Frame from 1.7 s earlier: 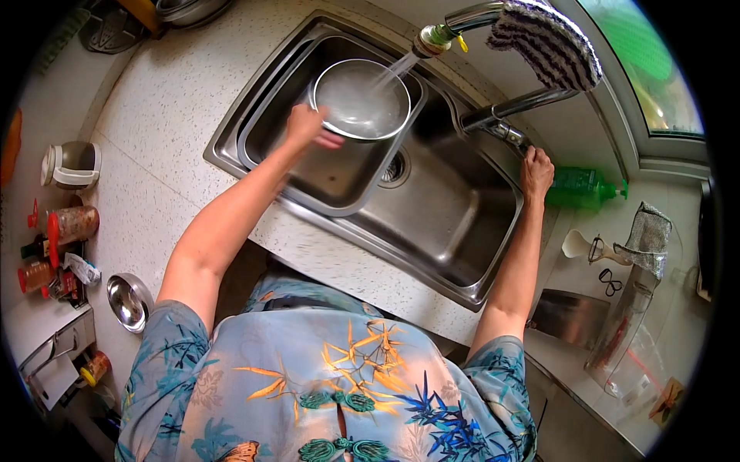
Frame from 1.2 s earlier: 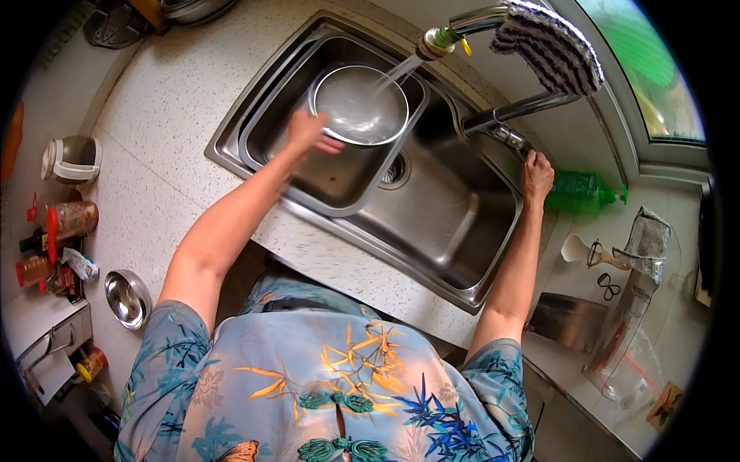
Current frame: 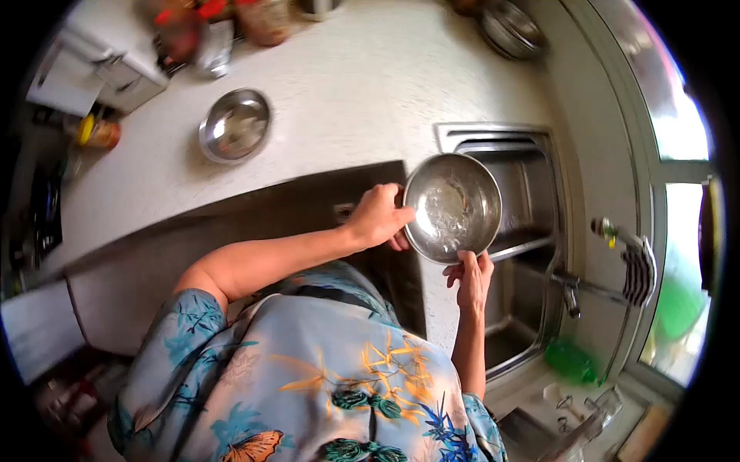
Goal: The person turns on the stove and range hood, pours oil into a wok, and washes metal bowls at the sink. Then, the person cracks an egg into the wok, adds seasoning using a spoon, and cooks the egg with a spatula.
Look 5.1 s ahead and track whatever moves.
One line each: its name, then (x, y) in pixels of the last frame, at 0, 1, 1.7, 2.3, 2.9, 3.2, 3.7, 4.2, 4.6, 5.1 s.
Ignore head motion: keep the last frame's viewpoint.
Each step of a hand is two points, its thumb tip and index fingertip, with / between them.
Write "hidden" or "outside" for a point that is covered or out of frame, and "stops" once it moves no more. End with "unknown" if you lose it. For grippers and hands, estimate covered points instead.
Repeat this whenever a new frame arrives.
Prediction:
large steel bowl: (452, 208) (259, 126) (113, 199) (87, 215) (81, 190) stops
shallow steel bowl: (236, 126) (231, 129) (110, 284) (82, 281) (65, 237) (62, 227) stops
left hand: (415, 209)/(407, 208) (196, 155)/(202, 166) (109, 313)/(115, 314) (83, 304)/(88, 307) (63, 256)/(67, 258) (58, 247)/(63, 248) (69, 278)/(73, 278) (77, 307)/(80, 301) (66, 314)/(69, 307) (33, 251)/(32, 248)
right hand: (465, 251)/(461, 249) (297, 144)/(308, 151) (120, 202)/(127, 207) (90, 215)/(95, 217) (85, 198)/(87, 200) (84, 200)/(87, 202) (77, 235)/(85, 237) (60, 276)/(68, 274) (70, 266)/(76, 260) (72, 277)/(77, 270)

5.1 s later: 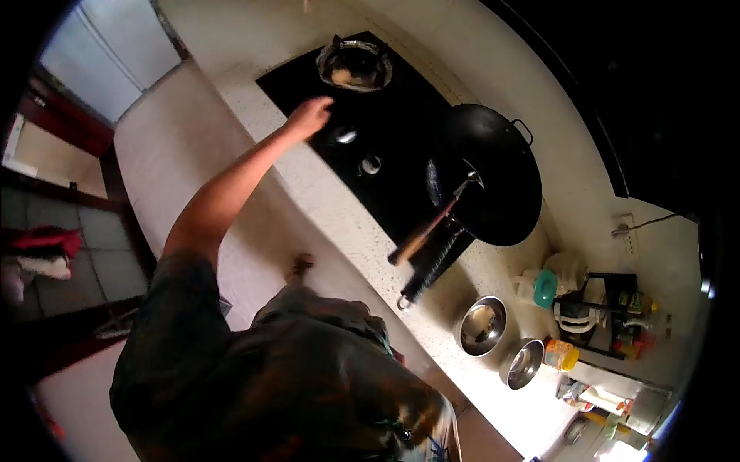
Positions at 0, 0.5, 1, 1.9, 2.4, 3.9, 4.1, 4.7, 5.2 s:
brown egg (shell): (341, 76) (342, 71) (342, 68) (405, 193) (440, 281) (436, 283) (437, 283) (454, 347) (483, 327)
left hand: (328, 114)/(332, 104) (344, 78)/(343, 75) (344, 81)/(346, 73) (401, 352)/(404, 339) (352, 329)/(353, 321) (361, 336)/(365, 329) (357, 336)/(363, 329) (443, 364)/(469, 330) (484, 350)/(495, 327)
right hand: (384, 345)/(386, 332) (353, 353)/(356, 343) (347, 354)/(346, 350) (401, 360)/(404, 345) (430, 290)/(447, 280) (428, 290)/(444, 281) (433, 293)/(446, 282) (475, 341)/(453, 322) (495, 337)/(488, 316)

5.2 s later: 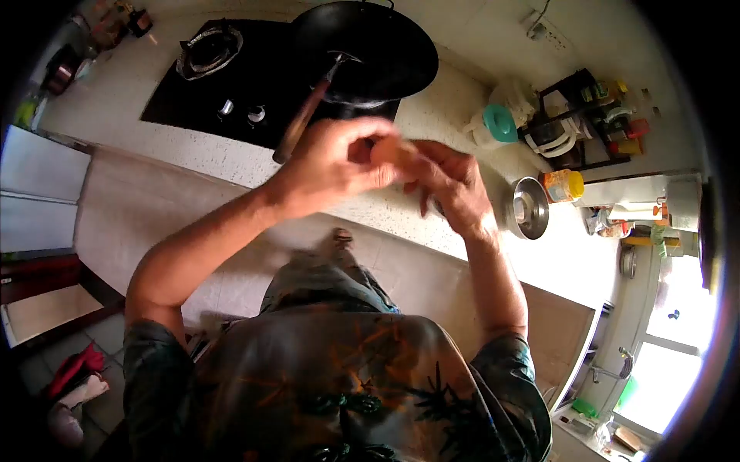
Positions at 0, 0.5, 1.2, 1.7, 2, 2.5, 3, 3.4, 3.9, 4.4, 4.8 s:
brown egg (shell): (391, 155) (416, 53) (388, 20) (370, 34) (365, 34) (365, 33) (367, 28) (373, 26) (393, 48) (459, 246) (511, 288)
left hand: (400, 172)/(402, 145) (420, 39)/(421, 44) (398, 14)/(396, 17) (375, 29)/(371, 27) (378, 32)/(369, 28) (375, 36)/(365, 28) (364, 30)/(367, 23) (363, 25)/(373, 17) (396, 48)/(396, 44) (447, 252)/(443, 232) (508, 283)/(504, 271)
right hand: (417, 158)/(404, 148) (435, 48)/(422, 50) (395, 6)/(391, 17) (369, 27)/(370, 32) (366, 38)/(367, 38) (368, 43)/(369, 37) (381, 28)/(378, 24) (386, 21)/(382, 19) (426, 42)/(416, 37) (471, 251)/(464, 234) (517, 290)/(513, 281)

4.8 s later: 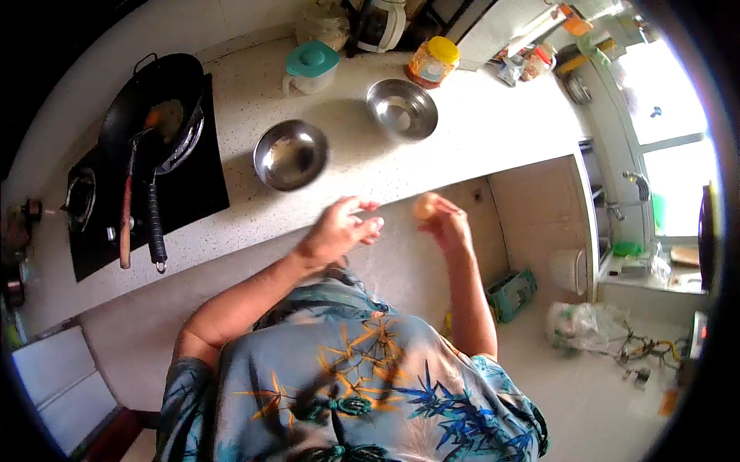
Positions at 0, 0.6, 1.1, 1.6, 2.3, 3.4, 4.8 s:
brown egg (shell): (425, 207) (489, 128) stops
seasoning container with teal lid: (311, 67) (310, 64) (304, 69) (265, 65) (220, 216) (206, 236) (211, 233)
small white seasoning spoon: hidden hidden hidden hidden (233, 200) (257, 216) (141, 58)
left hand: (378, 219)/(375, 205) (296, 68)/(284, 76) (302, 76)/(303, 87) (258, 101)/(267, 111) (189, 286)/(207, 251) (187, 296)/(197, 268) (223, 299)/(217, 278)
right hand: (437, 204)/(430, 195) (496, 130)/(495, 135) (416, 242)/(406, 246) (411, 184)/(387, 189) (243, 179)/(250, 164) (284, 174)/(295, 187) (162, 36)/(166, 39)

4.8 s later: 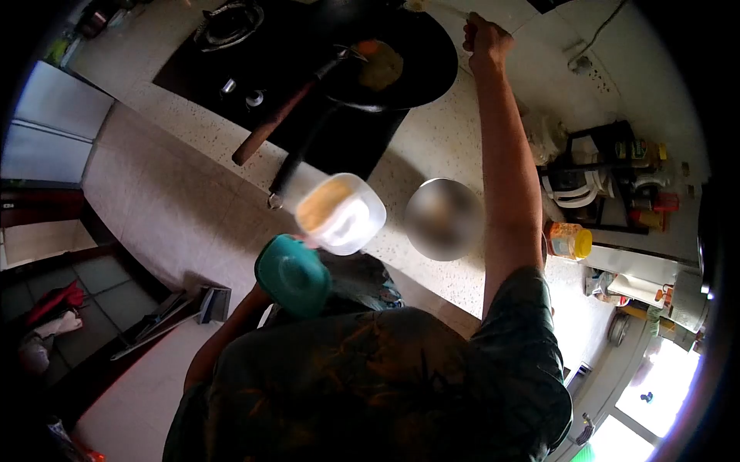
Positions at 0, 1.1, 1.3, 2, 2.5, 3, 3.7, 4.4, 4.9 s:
seasoning container with teal lid: (340, 214) (346, 214) (352, 212) (445, 189) (546, 185) (520, 175) (504, 174) stops
small white seasoning spoon: (435, 7) (426, 24) (429, 11) (471, 203) hidden hidden hidden hidden hidden
metal spatula with wooden handle: (296, 98) (296, 98) (296, 98) (296, 98) (296, 98) (296, 98) (296, 98) (296, 98) (327, 78)
left hand: (291, 266)/(299, 241) (292, 261)/(303, 241) (297, 261)/(308, 244) (368, 242)/(390, 212) (528, 187)/(512, 191) (512, 187)/(499, 170) (289, 312)/(306, 301) (260, 278)/(265, 272) (269, 237)/(279, 234)
right hand: (470, 17)/(469, 23) (463, 26)/(463, 34) (466, 16)/(464, 22) (501, 194)/(499, 193) (560, 274)/(556, 270) (432, 335)/(426, 317) (399, 348)/(393, 343) (260, 159)/(243, 123) (275, 139)/(272, 120)

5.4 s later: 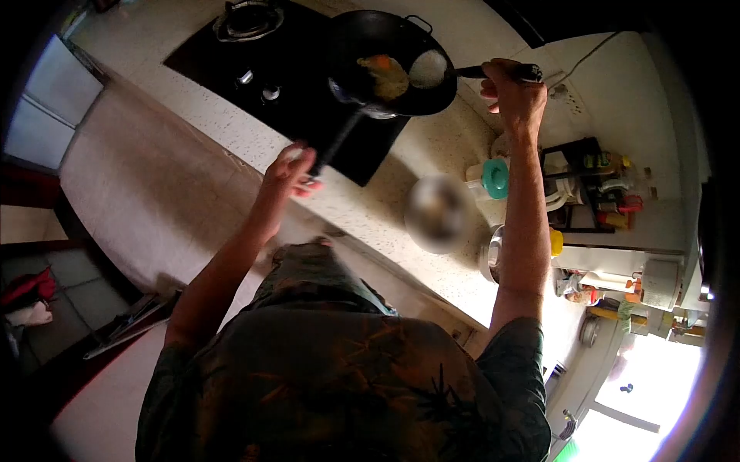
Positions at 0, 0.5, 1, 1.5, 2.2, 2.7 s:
metal spatula with wooden handle: (468, 72) (469, 81) (465, 82) (462, 75) (447, 62) (470, 69)
left hand: (309, 157)/(306, 146) (331, 155)/(329, 142) (334, 157)/(326, 146) (323, 154)/(316, 139) stops

